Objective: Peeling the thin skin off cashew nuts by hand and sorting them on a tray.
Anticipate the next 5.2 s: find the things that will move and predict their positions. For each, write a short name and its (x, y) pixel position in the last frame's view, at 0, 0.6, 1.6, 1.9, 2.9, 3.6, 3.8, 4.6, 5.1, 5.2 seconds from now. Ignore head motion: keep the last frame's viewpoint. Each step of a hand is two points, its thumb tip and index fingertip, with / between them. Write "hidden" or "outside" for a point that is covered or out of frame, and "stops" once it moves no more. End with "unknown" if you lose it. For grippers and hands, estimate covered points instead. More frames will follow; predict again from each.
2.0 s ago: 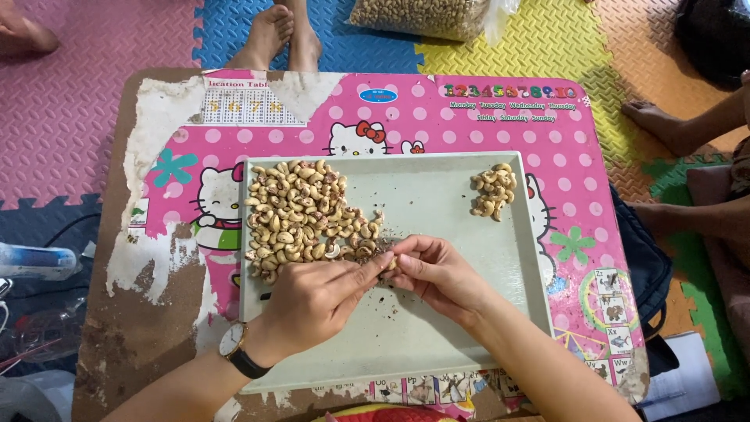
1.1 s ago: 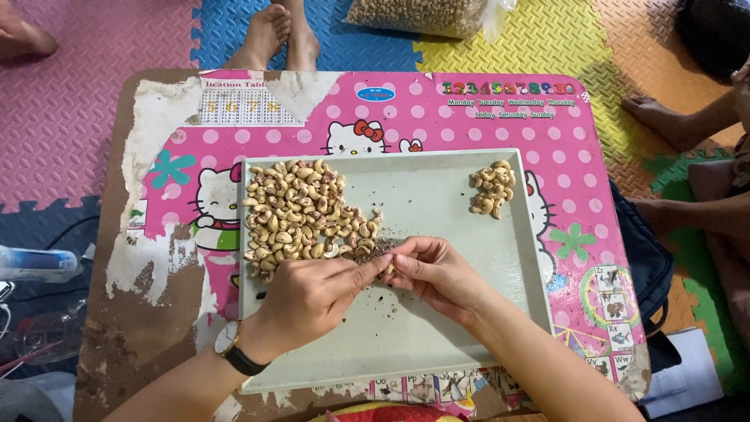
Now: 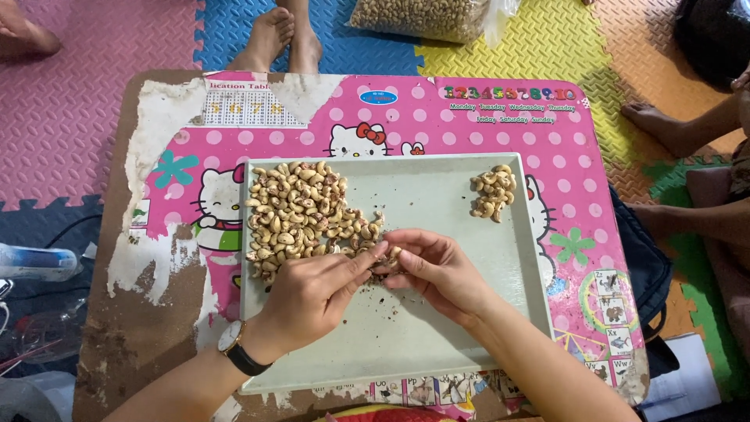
right hand: (401, 258)/(389, 238) (400, 266)/(387, 248) (397, 274)/(387, 249) (397, 276)/(390, 253) (396, 277)/(386, 250) stops

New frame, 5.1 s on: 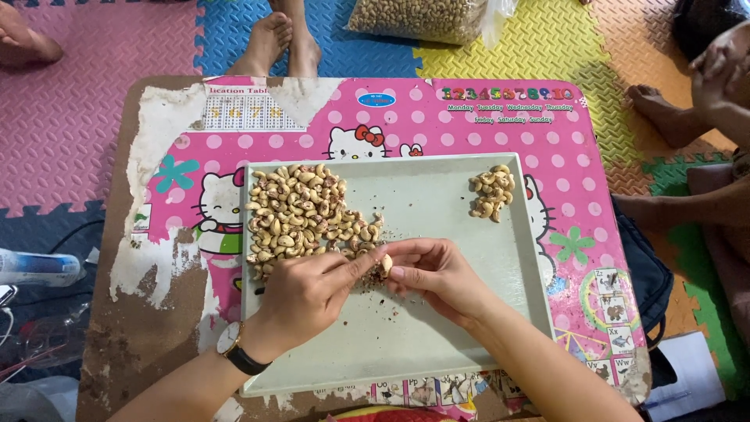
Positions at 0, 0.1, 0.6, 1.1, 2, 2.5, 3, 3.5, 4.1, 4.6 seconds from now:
left hand: (349, 274)/(385, 249) (351, 273)/(381, 245) (363, 275)/(382, 239) (353, 274)/(382, 245) (347, 272)/(379, 243) (355, 274)/(379, 245) (356, 269)/(376, 234) (351, 272)/(384, 244) stops
right hand: (394, 276)/(383, 252) (394, 274)/(381, 251) (398, 276)/(393, 241) (395, 277)/(392, 247) stops

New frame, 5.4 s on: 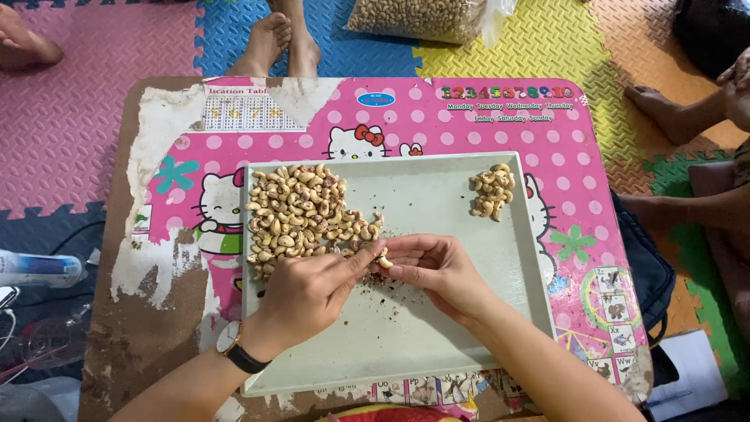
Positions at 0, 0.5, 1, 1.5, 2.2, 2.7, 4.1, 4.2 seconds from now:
small black-handled peeling knife: (261, 294) (261, 295) (262, 294) hidden hidden (260, 298) (352, 272) (352, 269)
left hand: (353, 271)/(381, 241) (357, 273)/(382, 244) (354, 272)/(382, 243) (353, 276)/(383, 243) (357, 266)/(375, 241) (353, 272)/(377, 237) (363, 271)/(360, 264) (361, 271)/(364, 250)

